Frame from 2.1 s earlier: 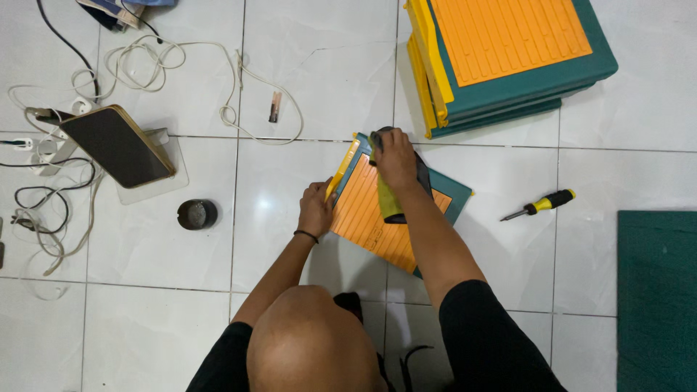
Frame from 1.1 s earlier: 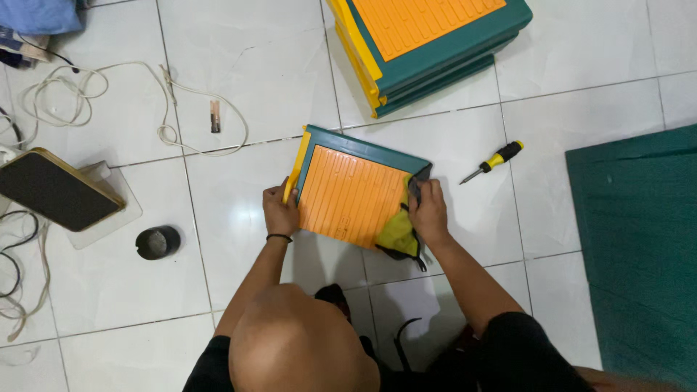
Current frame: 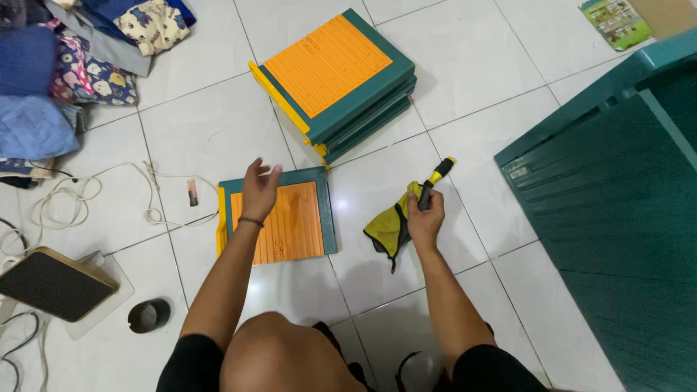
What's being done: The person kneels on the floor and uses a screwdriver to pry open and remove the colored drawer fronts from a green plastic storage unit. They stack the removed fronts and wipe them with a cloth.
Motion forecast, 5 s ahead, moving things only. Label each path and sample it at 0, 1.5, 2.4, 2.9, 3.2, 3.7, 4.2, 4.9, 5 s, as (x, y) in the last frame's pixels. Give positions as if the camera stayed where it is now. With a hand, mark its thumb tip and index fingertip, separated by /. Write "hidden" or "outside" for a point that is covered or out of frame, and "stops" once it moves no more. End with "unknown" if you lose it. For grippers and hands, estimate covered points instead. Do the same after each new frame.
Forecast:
orange and green drawer front: (329, 68) (265, 237) (264, 241) (265, 245) (263, 240) (258, 239) (256, 243) (258, 240) (262, 235)
yellow and gray cloth: (394, 225) (314, 235) (330, 260) (322, 210) (348, 280) (330, 240) (298, 241) (292, 256) (295, 245)
left hand: (279, 170)/(259, 160) (219, 289)/(222, 277) (286, 273)/(258, 242) (286, 275)/(259, 246) (286, 274)/(257, 245) (292, 289)/(252, 245) (290, 292)/(253, 245) (283, 301)/(238, 247) (281, 303)/(239, 249)
right hand: (411, 193)/(420, 192) (311, 214)/(303, 202) (298, 272)/(291, 265) (289, 201)/(291, 195) (318, 304)/(305, 293) (319, 223)/(311, 212) (284, 218)/(276, 205) (280, 228)/(272, 214) (271, 208)/(266, 197)

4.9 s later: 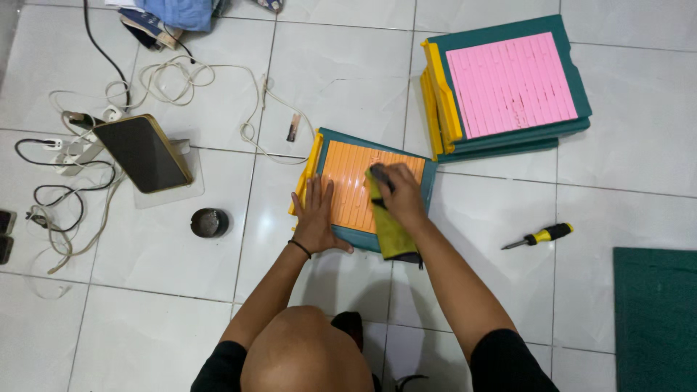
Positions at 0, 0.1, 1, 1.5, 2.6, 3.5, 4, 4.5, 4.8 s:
orange and green drawer front: (368, 192) (373, 188) (378, 190) (376, 188) (376, 208) outside stops
yellow and gray cloth: (391, 220) (395, 210) (338, 237) (415, 267) (501, 269) outside stops
green plastic storage unit: (657, 321) (657, 321) (657, 321) (657, 321) (657, 321) outside outside outside outside
left hand: (350, 252)/(328, 183) (347, 253)/(329, 185) (323, 219)/(329, 185) (338, 234)/(329, 186) (338, 256)/(333, 188) outside outside outside outside
right hand: (382, 184)/(380, 167) (379, 159)/(379, 146) (338, 210)/(336, 186) (420, 242)/(412, 232) (500, 250)/(518, 234) outside outside outside outside

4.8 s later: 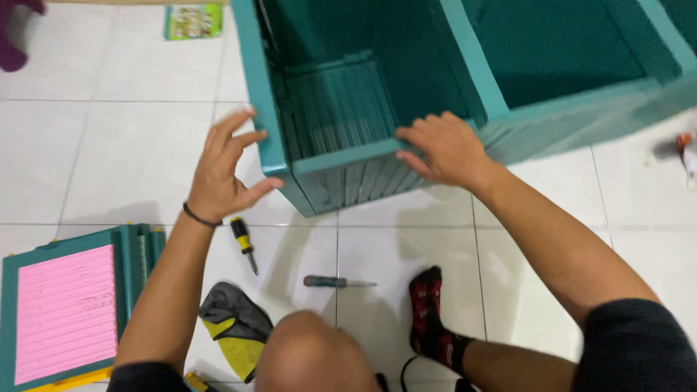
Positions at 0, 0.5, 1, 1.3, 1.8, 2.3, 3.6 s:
green plastic storage unit: (463, 87) (400, 110) (439, 108) (488, 93) (483, 70) (347, 107) (435, 113)
left hand: (283, 179)/(260, 138) (321, 183)/(312, 190) (372, 195)/(364, 191) (394, 245)/(384, 241) (406, 226)/(394, 228) (337, 218)/(301, 217) (277, 186)/(277, 195)
right hand: (399, 155)/(400, 136) (422, 140)/(424, 132) (399, 178)/(406, 178) (406, 221)/(416, 228) (517, 248)/(520, 234) (491, 386)/(505, 359) (299, 189)/(315, 193)

